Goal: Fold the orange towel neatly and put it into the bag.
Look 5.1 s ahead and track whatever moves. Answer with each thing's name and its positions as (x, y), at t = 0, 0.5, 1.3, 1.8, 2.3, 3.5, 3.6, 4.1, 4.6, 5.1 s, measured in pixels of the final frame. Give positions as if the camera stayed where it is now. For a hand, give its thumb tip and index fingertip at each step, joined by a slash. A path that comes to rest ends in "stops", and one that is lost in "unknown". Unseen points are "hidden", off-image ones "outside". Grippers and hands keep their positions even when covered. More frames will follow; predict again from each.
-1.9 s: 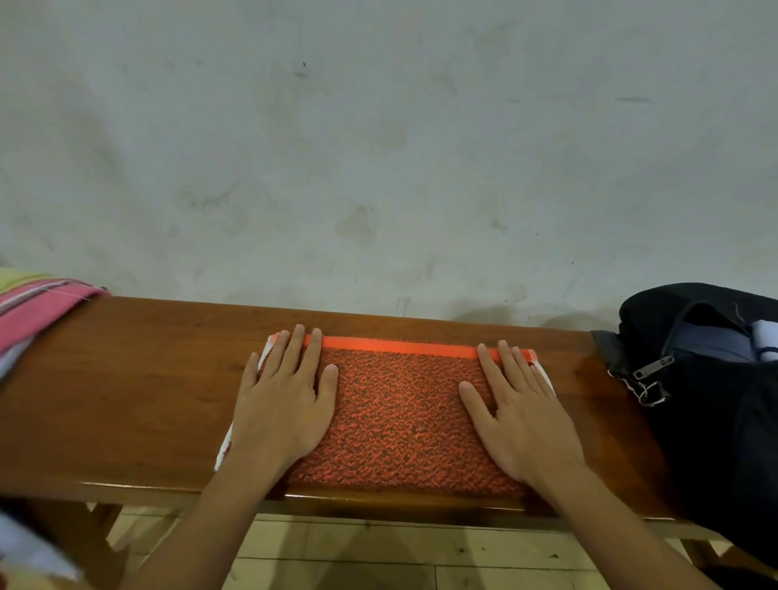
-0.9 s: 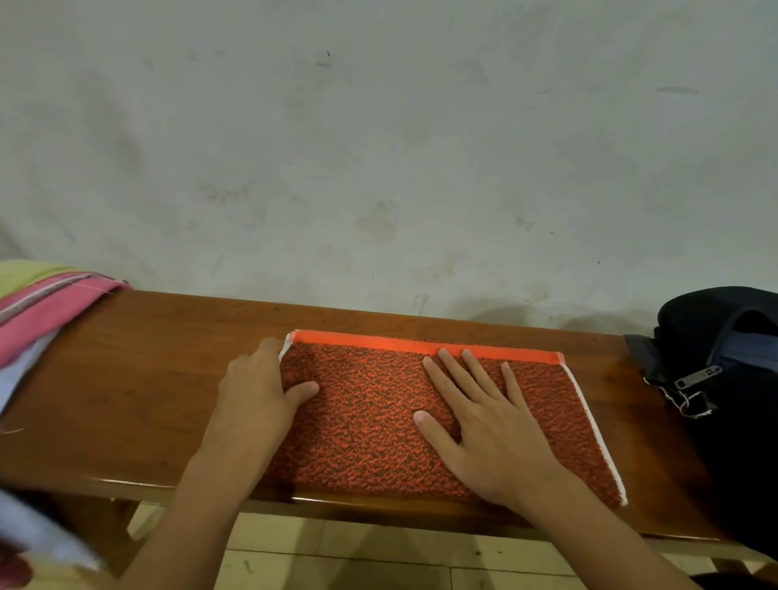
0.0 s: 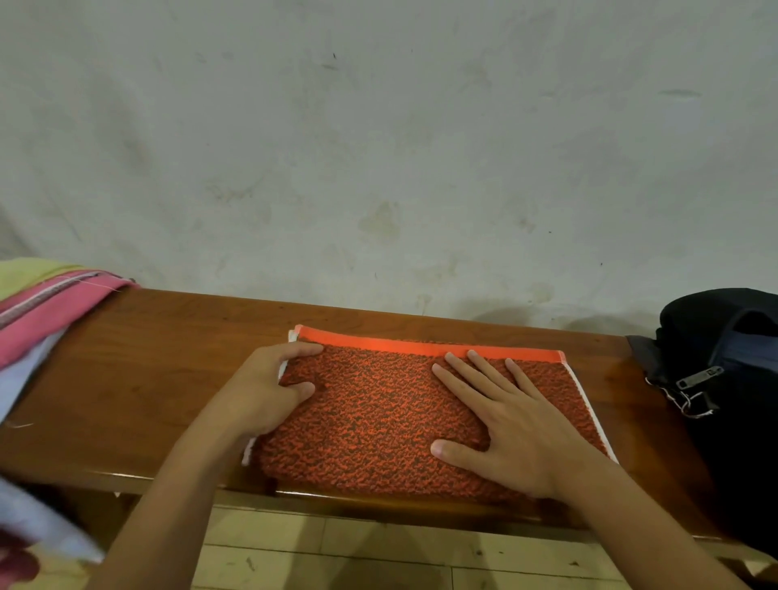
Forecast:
orange patterned towel: (425, 417) (421, 413) (369, 399) (381, 411) (428, 407) (424, 408) (424, 408) (424, 407) (419, 402) (431, 451)
left hand: (315, 381)/(327, 342) (323, 351)/(329, 306) (366, 317)/(371, 265) (382, 325)/(377, 272) (451, 363)/(446, 308) (394, 461)/(427, 383) (377, 487)/(430, 401) (367, 463)/(437, 393) (450, 450)/(451, 402) (388, 404)/(387, 363)
right hand: (435, 444)/(434, 361) (442, 476)/(433, 362) (345, 474)/(355, 353) (404, 397)/(412, 328) (456, 357)/(442, 348) (458, 385)/(447, 378) (462, 386)/(453, 384) (460, 390)/(475, 333) (467, 378)/(461, 355) (469, 372)/(482, 359)

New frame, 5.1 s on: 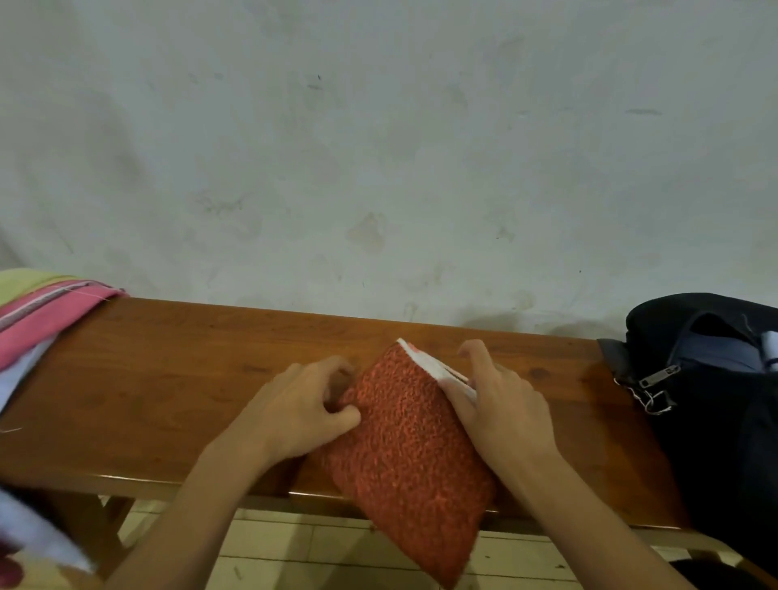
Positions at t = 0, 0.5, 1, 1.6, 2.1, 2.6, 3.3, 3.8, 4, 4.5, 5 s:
orange patterned towel: (407, 450) (403, 483) (403, 480) (402, 479) (399, 464) (402, 460) (401, 456) (401, 459) (404, 457) (403, 454) (399, 441)
left hand: (365, 405)/(366, 366) (377, 419)/(369, 398) (374, 403)/(365, 401) (373, 400)/(366, 396) (364, 373)/(358, 376) (365, 361)/(360, 361) (372, 367)/(367, 370) (367, 362)/(377, 367) (366, 361)/(372, 363) (363, 365)/(369, 357) (348, 356)/(364, 351)
right hand: (443, 373)/(456, 361) (408, 396)/(440, 396) (443, 405)/(444, 411) (434, 409)/(434, 392) (451, 391)/(445, 395) (464, 381)/(457, 388) (480, 383)/(460, 389) (448, 385)/(456, 390) (459, 379)/(462, 393) (474, 387)/(456, 388) (387, 440)/(400, 368)

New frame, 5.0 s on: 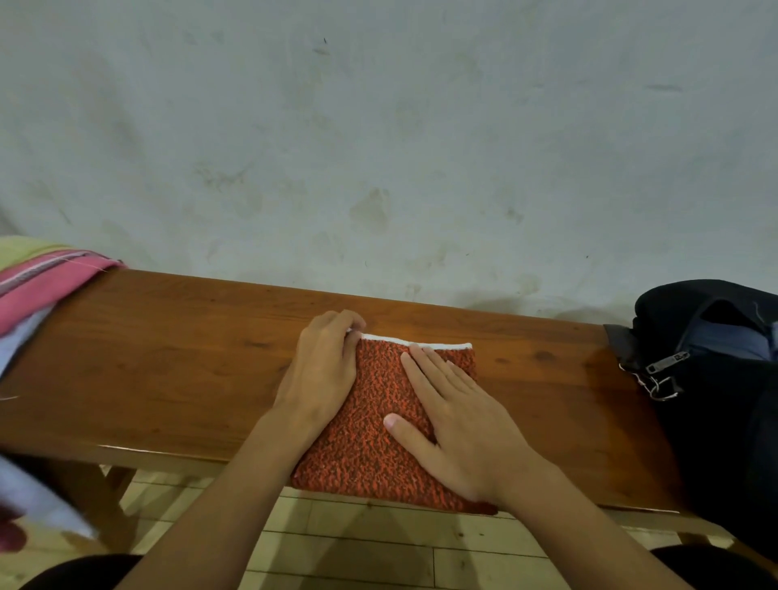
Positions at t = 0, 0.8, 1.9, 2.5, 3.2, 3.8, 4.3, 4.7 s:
orange patterned towel: (401, 420) (410, 392) (415, 387) (426, 390) (411, 377) (442, 331) (559, 330) outside
left hand: (351, 334)/(367, 329) (400, 360)/(381, 314) (408, 348)/(391, 301) (413, 356)/(405, 350) (369, 337)/(344, 310) (411, 318)/(400, 287) (525, 303)/(531, 268) (768, 282)/(763, 244)
right hand: (390, 418)/(404, 347) (428, 364)/(443, 320) (419, 358)/(428, 315) (441, 348)/(485, 357) (444, 332)/(464, 342) (505, 292)/(501, 267) (652, 294)/(626, 277) outside

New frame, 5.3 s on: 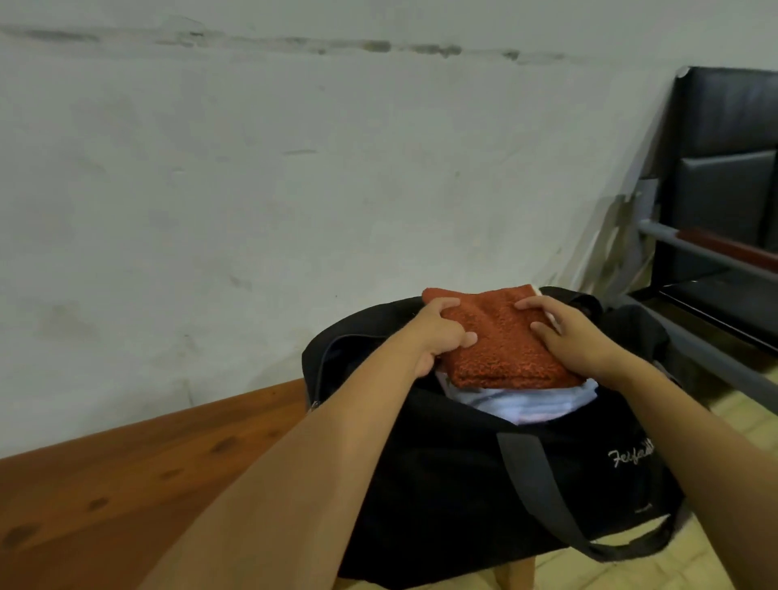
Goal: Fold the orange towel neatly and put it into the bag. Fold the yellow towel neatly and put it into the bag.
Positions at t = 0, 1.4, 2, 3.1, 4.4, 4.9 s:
left hand: (473, 341)/(461, 302) (451, 350)/(451, 357) outside/(36, 426) unknown
right hand: (534, 329)/(514, 313) (458, 319)/(457, 346) outside outside unknown

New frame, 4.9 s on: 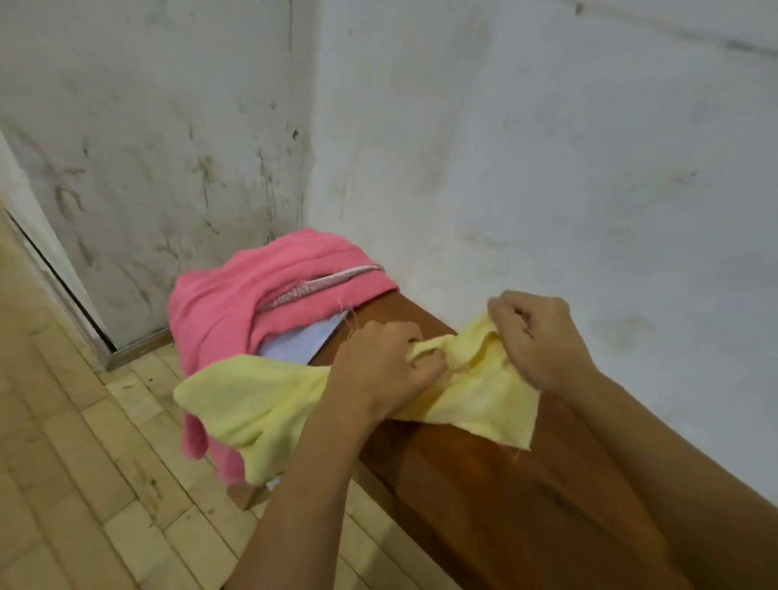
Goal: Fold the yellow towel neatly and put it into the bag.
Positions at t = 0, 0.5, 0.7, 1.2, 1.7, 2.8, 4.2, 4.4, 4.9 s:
yellow towel: (346, 389) (496, 483) (519, 499) (633, 546) (609, 523) (559, 506) (585, 516) (581, 519) (587, 527)
left hand: (446, 350)/(413, 364) (519, 466)/(531, 456) (580, 483)/(597, 482) (613, 542)/(597, 480) (611, 450)/(570, 422) (682, 558)/(674, 560) outside outside outside
right hand: (493, 299)/(509, 336) (628, 552)/(642, 522) outside/(755, 578) outside outside/(709, 551) outside outside outside outside

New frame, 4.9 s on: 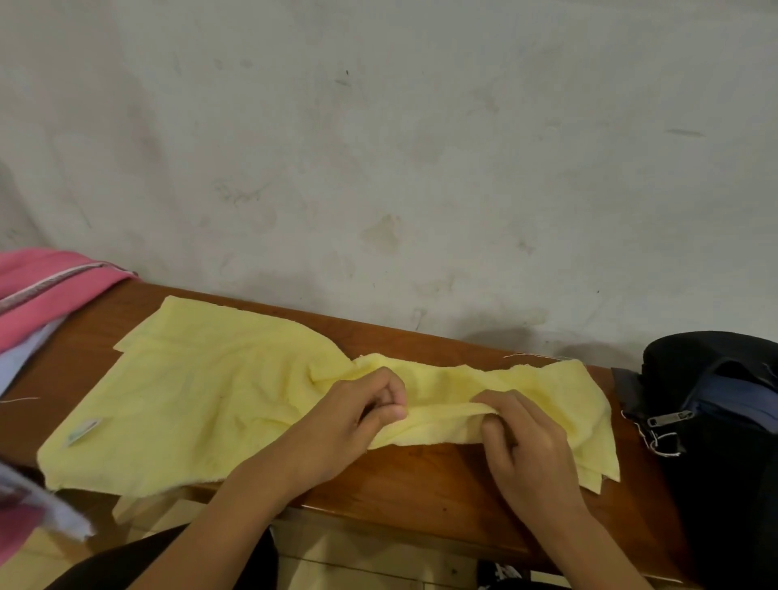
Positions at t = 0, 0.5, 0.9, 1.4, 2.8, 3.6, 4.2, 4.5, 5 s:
yellow towel: (328, 401) (329, 404) (342, 399) (405, 347) (360, 430) (354, 436) (356, 433) (356, 431) (352, 420)
left hand: (405, 407)/(408, 414) (415, 411)/(414, 435) (307, 369)/(337, 364) (232, 263)/(259, 253) (245, 360)/(227, 333) (233, 335)/(205, 367) (203, 331)/(183, 323) (196, 340)/(208, 304) (246, 354)/(197, 322)
right hand: (489, 409)/(474, 400) (497, 403)/(482, 405) (524, 431)/(514, 386) (613, 261)/(576, 244) (426, 408)/(425, 407) (399, 427)/(403, 365) (398, 424)/(402, 364) stops

